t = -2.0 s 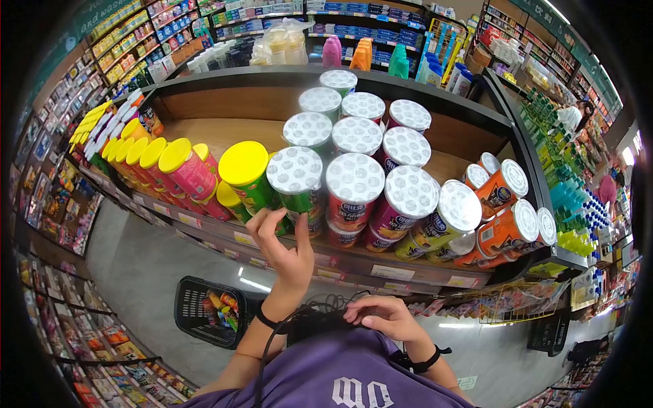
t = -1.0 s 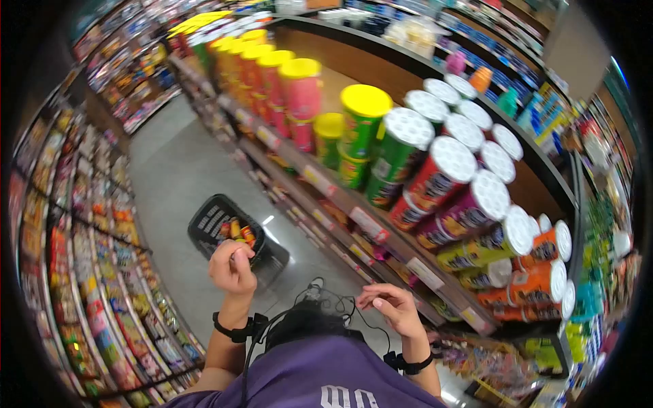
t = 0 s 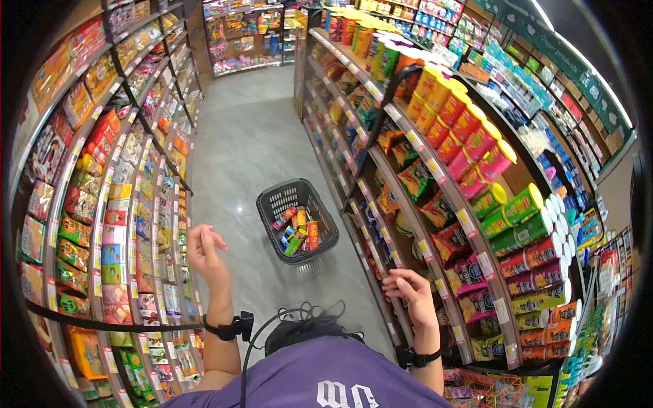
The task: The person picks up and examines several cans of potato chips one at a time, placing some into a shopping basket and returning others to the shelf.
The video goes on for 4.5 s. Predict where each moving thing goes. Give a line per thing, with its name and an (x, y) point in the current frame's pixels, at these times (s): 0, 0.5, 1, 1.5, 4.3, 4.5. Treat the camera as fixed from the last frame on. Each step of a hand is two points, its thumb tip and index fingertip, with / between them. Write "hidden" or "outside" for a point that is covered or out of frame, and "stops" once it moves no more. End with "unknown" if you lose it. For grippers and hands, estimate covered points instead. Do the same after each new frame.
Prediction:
green Lay's chip can with yellow lid: (293, 246) (293, 246) (293, 246) (293, 246) hidden (176, 210)
left hand: (202, 228)/(210, 227) (149, 290)/(153, 288) (194, 258)/(197, 259) (252, 287)/(252, 292) unknown
right hand: (399, 280)/(392, 273) (278, 202)/(276, 201) (294, 195)/(293, 196) (305, 216)/(308, 218) unknown

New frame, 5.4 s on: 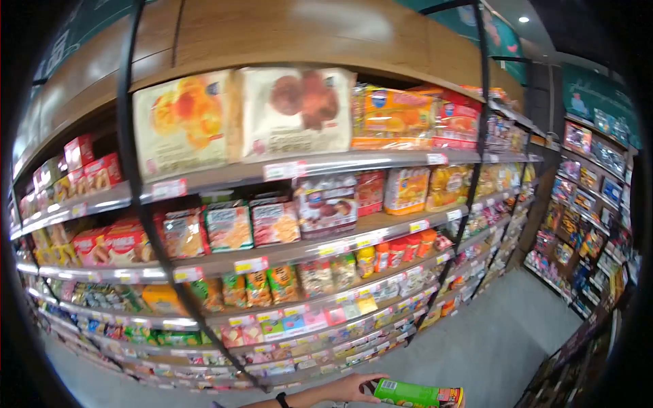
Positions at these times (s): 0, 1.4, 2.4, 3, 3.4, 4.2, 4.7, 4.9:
green Lay's chip can with yellow lid: (416, 394) (469, 356) (497, 364) (521, 341) (540, 341) (558, 336) (569, 335) (572, 337)
left hand: (377, 403)/(387, 378) (450, 340)/(455, 332) (485, 346)/(501, 331) (513, 314)/(529, 305) (536, 321)/(548, 305) (569, 311)/(561, 319) (578, 307)/(572, 314) (580, 308)/(576, 317)
right hand: (456, 404)/(460, 392) (510, 343)/(509, 341) (535, 361)/(533, 361) (554, 337)/(545, 339) (570, 336)/(565, 338) (578, 321)/(589, 315) (582, 322)/(594, 322) (585, 322)/(596, 325)

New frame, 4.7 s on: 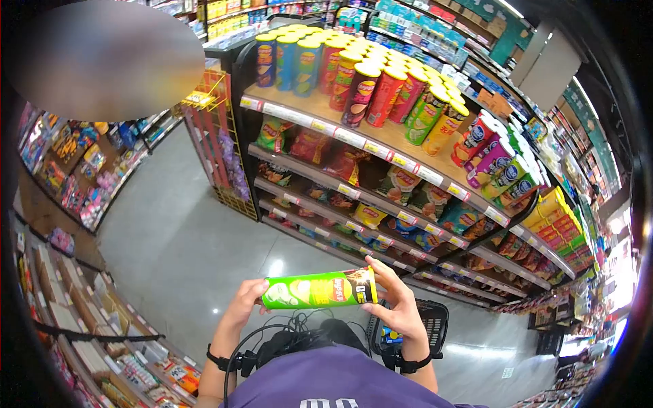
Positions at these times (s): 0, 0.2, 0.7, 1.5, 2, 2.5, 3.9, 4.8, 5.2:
green Lay's chip can with yellow lid: (318, 290) (327, 282) (363, 238) (430, 161) (438, 139) (440, 147) (425, 155) (408, 183) (407, 168)
left hand: (265, 282)/(277, 294) (275, 279)/(285, 282) (318, 245)/(320, 230) (401, 157)/(392, 136) (407, 133)/(406, 120) (415, 147)/(415, 127) (421, 169)/(410, 131) (431, 191)/(430, 151) (369, 153)/(362, 156)
right hand: (363, 311)/(370, 265) (369, 303)/(380, 259) (406, 250)/(405, 224) (454, 177)/(452, 160) (463, 152)/(462, 138) (456, 152)/(453, 147) (438, 174)/(440, 151) (404, 207)/(395, 181) (458, 183)/(429, 163)

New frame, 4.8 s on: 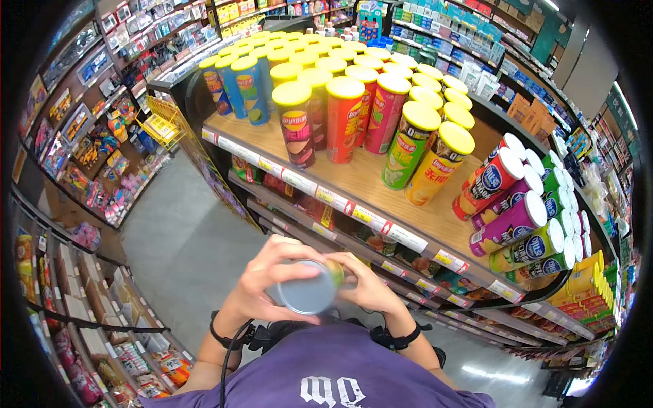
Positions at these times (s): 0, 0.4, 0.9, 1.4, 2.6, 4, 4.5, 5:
green Lay's chip can with yellow lid: (314, 284) (312, 263) (365, 254) (414, 198) (399, 168) stops
left hand: (317, 322)/(316, 267) (262, 236)/(268, 231) (311, 267)/(313, 242) (296, 274)/(301, 257) (290, 274)/(296, 259) (286, 271)/(293, 255) (285, 269)/(290, 254) (280, 274)/(283, 263)
right hand: (330, 298)/(326, 259) (386, 311)/(367, 250) (389, 281)/(425, 237) (415, 225)/(451, 196) (405, 166)/(421, 140) (392, 171)/(418, 136) (391, 171)/(440, 132) (398, 201)/(441, 170)

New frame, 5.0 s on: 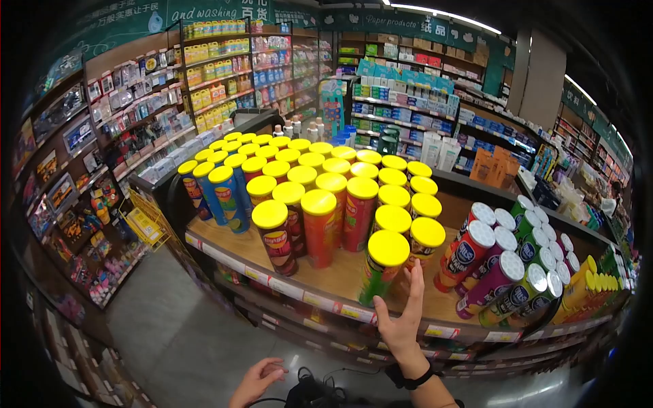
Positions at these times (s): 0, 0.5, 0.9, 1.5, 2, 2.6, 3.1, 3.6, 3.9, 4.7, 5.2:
left hand: (281, 372)/(282, 362) outside/(250, 407) (246, 395)/(249, 397) (283, 405)/(283, 404) outside outside outside outside outside outside outside
right hand: (380, 300)/(414, 268) (384, 374)/(385, 368) outside outside outside outside outside outside outside outside outside

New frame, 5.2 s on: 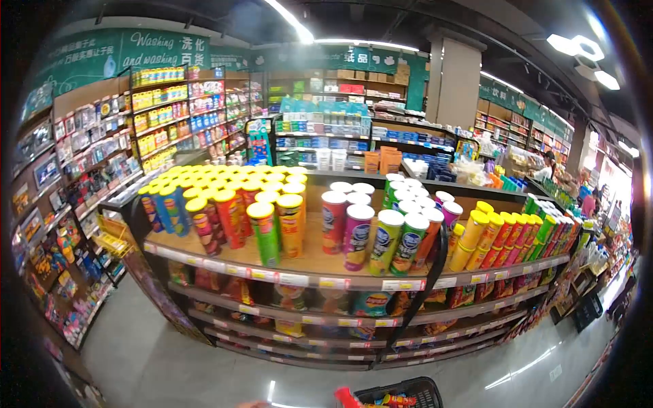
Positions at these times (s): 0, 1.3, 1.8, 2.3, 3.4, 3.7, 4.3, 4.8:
red Copico chip can with white lid: (348, 399) (355, 348) hidden hidden (277, 356) (284, 348) (292, 338) (286, 332)
right hand: (361, 407)/(355, 406) (341, 401)/(343, 367) unknown

